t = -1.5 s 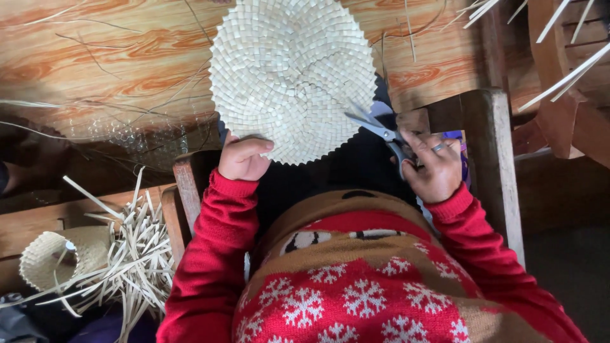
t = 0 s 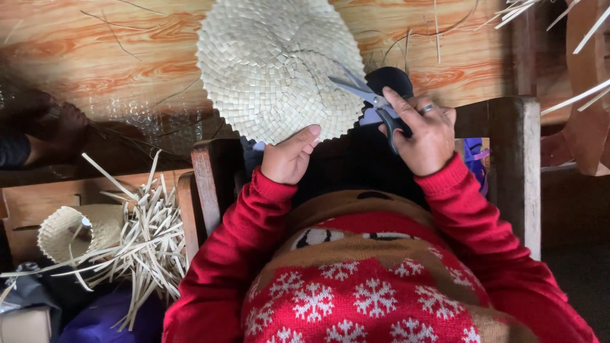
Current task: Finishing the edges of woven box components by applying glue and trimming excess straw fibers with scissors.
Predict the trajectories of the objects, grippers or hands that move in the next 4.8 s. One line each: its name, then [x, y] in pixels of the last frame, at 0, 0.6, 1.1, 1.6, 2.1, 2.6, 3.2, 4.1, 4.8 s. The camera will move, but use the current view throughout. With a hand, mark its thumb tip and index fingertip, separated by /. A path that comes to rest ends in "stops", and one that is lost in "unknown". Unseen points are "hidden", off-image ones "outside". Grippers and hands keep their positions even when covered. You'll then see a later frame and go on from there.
round woven straw piece: [282, 61] [286, 62] [284, 65] [300, 66] [308, 70] [320, 75] stops
scissors with dark handles: [377, 101] [384, 128] [377, 129] [392, 127] [391, 127] [395, 128] [404, 135] [397, 131] [394, 134]
left hand: [313, 137]/[302, 118] [322, 131]/[304, 109] [326, 134]/[303, 103] [321, 142]/[301, 109] [322, 142]/[309, 116] [321, 147]/[310, 145] [318, 138]/[299, 154] [321, 141]/[316, 130] [321, 144]/[316, 131]
right hand: [386, 125]/[388, 92] [410, 144]/[392, 120] [398, 148]/[389, 122] [425, 140]/[403, 118] [430, 131]/[405, 117] [434, 121]/[407, 117] [444, 140]/[419, 123] [418, 139]/[412, 121] [426, 140]/[408, 125]

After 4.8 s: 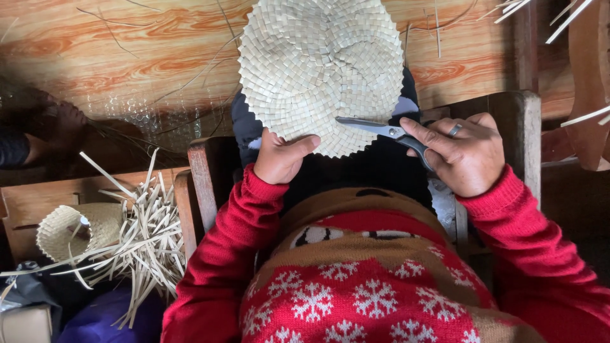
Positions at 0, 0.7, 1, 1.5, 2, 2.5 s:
scissors with dark handles: [393, 132] [395, 136] [394, 147] [394, 134] [417, 125] [462, 97]
left hand: [319, 143]/[314, 130] [320, 143]/[315, 128] [319, 144]/[302, 155] [315, 147]/[309, 151] [316, 145]/[288, 161] [316, 143]/[288, 157]
right hand: [425, 139]/[406, 123] [419, 137]/[406, 125] [435, 143]/[408, 134] [418, 138]/[407, 124] [417, 146]/[429, 114] [455, 119]/[460, 98]

